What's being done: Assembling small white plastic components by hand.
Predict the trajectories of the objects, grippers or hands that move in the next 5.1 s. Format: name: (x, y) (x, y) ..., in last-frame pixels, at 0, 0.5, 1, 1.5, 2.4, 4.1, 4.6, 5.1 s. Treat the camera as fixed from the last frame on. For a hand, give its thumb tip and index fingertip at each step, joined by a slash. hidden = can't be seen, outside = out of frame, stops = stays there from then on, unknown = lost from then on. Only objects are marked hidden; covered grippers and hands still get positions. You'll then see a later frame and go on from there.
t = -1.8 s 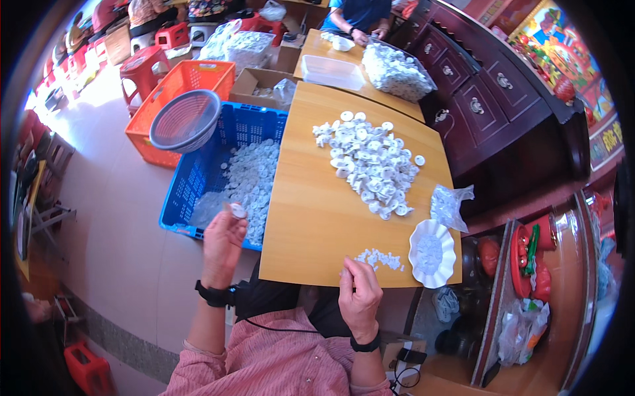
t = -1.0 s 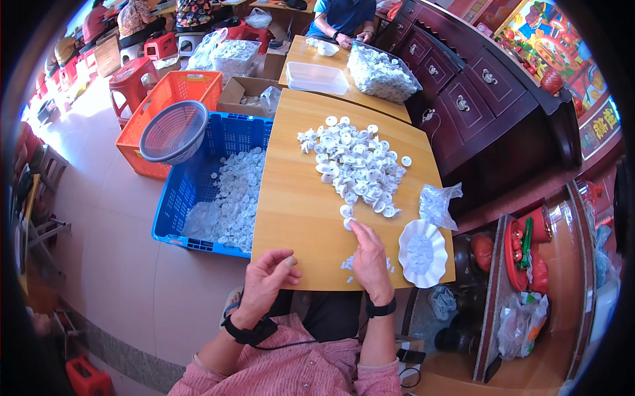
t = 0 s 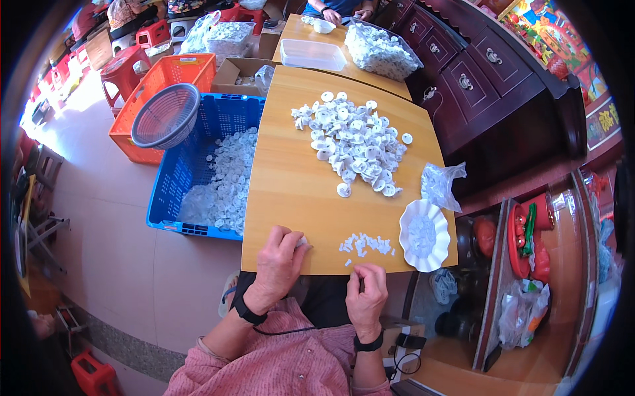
white plastic disc: (302, 242) (301, 250) (307, 258) stops
small white plastic pin: (348, 262) (348, 261) (337, 264) (325, 266) (318, 267) hidden (315, 261) (314, 261)
left hand: (304, 246)/(302, 237) (297, 248)/(297, 241) (296, 250)/(305, 245) (290, 253)/(303, 247) (295, 264)/(306, 247) stops
right hand: (357, 274)/(358, 269) (352, 278)/(352, 264) (347, 273)/(350, 272) (327, 266)/(325, 263) (324, 270)/(329, 260) (338, 250)/(342, 245) (320, 265)/(329, 254) (318, 264)/(326, 253)

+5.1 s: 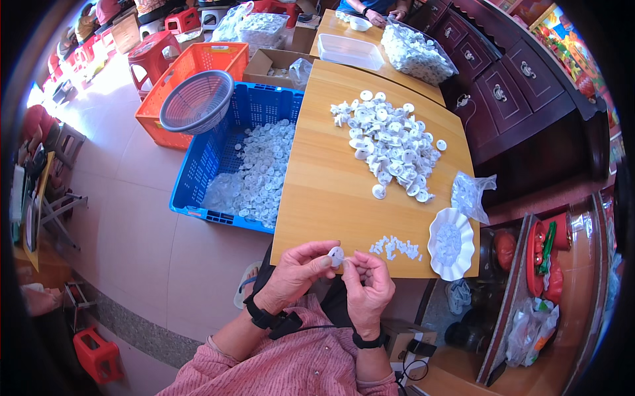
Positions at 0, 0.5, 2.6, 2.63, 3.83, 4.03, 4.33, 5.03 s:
white plastic disc: (379, 191) (379, 191) (379, 191) (379, 191) (378, 191) (375, 191) (346, 209) (324, 236)
left hand: (326, 260)/(336, 243) (330, 263)/(338, 247) (326, 257)/(335, 244) (326, 256)/(335, 244) (237, 188)/(241, 186) (246, 193)/(249, 189) (312, 227)/(308, 214) (325, 243)/(323, 230)
right hand: (348, 263)/(357, 254) (346, 263)/(353, 258) (344, 272)/(341, 259) (344, 272)/(341, 258) (375, 220)/(382, 194) (376, 220)/(380, 191) (362, 235)/(352, 213) (372, 273)/(372, 258)

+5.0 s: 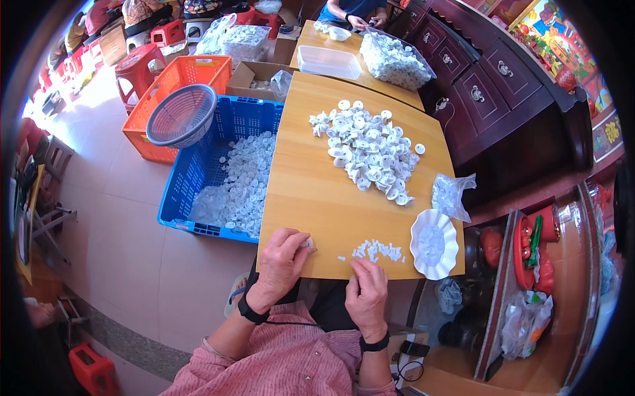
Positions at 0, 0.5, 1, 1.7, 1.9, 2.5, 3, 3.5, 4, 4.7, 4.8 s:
white plastic disc: (307, 243) (310, 252) (309, 253) (317, 260) (317, 259) (318, 261) (322, 267) (323, 270) (320, 265) stops
small white plastic pin: (341, 258) (342, 262) (343, 281) (339, 270) (330, 268) (323, 267) hidden hidden hidden hidden hidden
left hand: (309, 250)/(306, 238) (303, 250)/(306, 238) (294, 243)/(309, 240) (304, 250)/(318, 246) (303, 250)/(317, 246) (305, 251)/(318, 249) (313, 261)/(323, 255) (318, 264)/(327, 261) (310, 258)/(321, 255) (317, 262)/(325, 257) (310, 258)/(321, 255)
right hand: (357, 276)/(355, 262) (344, 283)/(347, 266) (345, 282)/(349, 280) (341, 271)/(342, 271) (331, 275)/(335, 270) (325, 271)/(329, 266) (331, 273)/(335, 266) (329, 275)/(336, 263) (328, 274)/(338, 263) stops

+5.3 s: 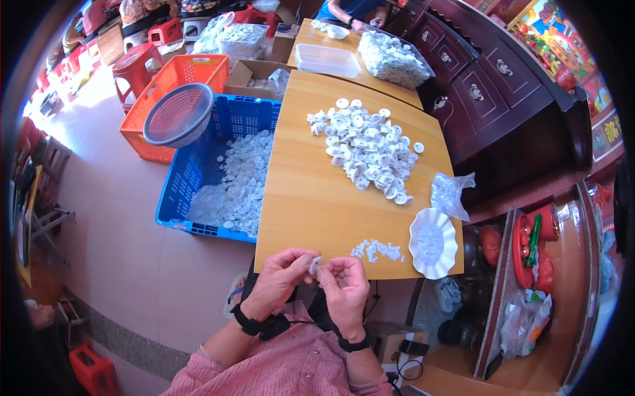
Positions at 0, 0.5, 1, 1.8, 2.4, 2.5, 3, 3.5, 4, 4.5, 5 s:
white plastic disc: (315, 265) (245, 213) hidden hidden hidden hidden hidden hidden hidden hidden hidden
white plastic disc: hidden hidden (393, 194) (331, 243) (319, 259) (318, 260) (319, 260) (320, 253) (322, 259) (330, 264) (330, 267)
small white plastic pin: hidden hidden hidden hidden hidden hidden (359, 265) (355, 268) (352, 272) (342, 270) (346, 269)
left hand: (305, 258)/(316, 254) (234, 208)/(242, 205) (266, 234)/(272, 229) (321, 253)/(322, 243) (315, 253)/(319, 249) (315, 254)/(318, 249) (315, 255)/(318, 247) (315, 259)/(319, 242) (320, 265)/(325, 246) (325, 270)/(331, 253) (324, 273)/(332, 256)
right hand: (320, 269)/(332, 262) (362, 236)/(369, 225) (385, 215)/(394, 192) (338, 247)/(345, 245) (368, 274)/(371, 269) (365, 271)/(366, 262) (363, 282)/(365, 265) (356, 284)/(359, 279) (355, 274)/(355, 269) (347, 271)/(347, 265) (351, 270)/(353, 265)

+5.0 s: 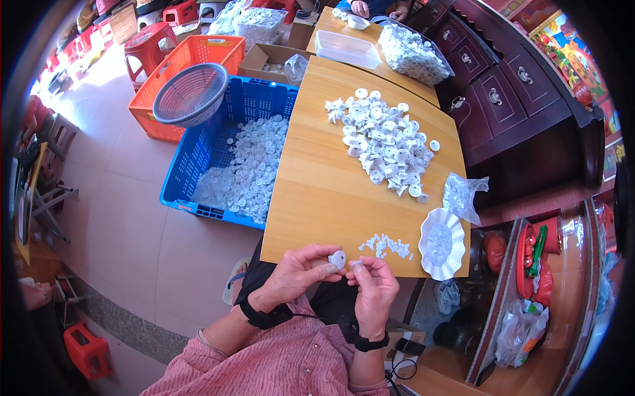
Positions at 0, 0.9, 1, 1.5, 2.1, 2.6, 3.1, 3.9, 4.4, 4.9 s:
small white plastic pin: (354, 262) (368, 252) (369, 252) (356, 258) (340, 263) hidden hidden hidden hidden hidden
right hand: (359, 264)/(361, 259) (373, 251)/(372, 248) (375, 252)/(373, 250) (363, 257)/(361, 255) (342, 262)/(345, 261) (340, 264)/(344, 264) (339, 264)/(344, 265) stops

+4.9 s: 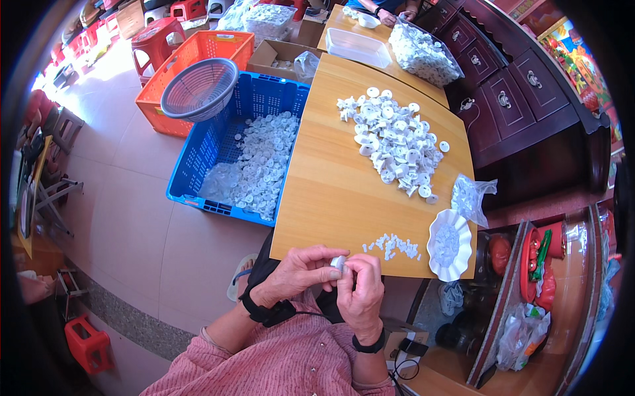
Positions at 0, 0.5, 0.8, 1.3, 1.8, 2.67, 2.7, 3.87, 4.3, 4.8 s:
white plastic disc: (338, 263) (334, 262) (327, 259) (240, 187) hidden hidden hidden hidden hidden hidden
left hand: (336, 272)/(347, 253) (331, 268)/(342, 251) (324, 266)/(333, 247) (238, 186)/(242, 182) (278, 198)/(281, 191) (380, 170)/(377, 164) (380, 171)/(378, 164) (342, 248)/(345, 248) (336, 250)/(338, 250) (343, 263)/(349, 248)
right hand: (346, 266)/(350, 264) (346, 270)/(347, 262) (343, 269)/(342, 258) (366, 259)/(366, 250) (361, 266)/(366, 253) (354, 275)/(355, 274) (355, 275)/(356, 274) (369, 266)/(370, 261) (372, 264)/(373, 256) (369, 265)/(368, 258)

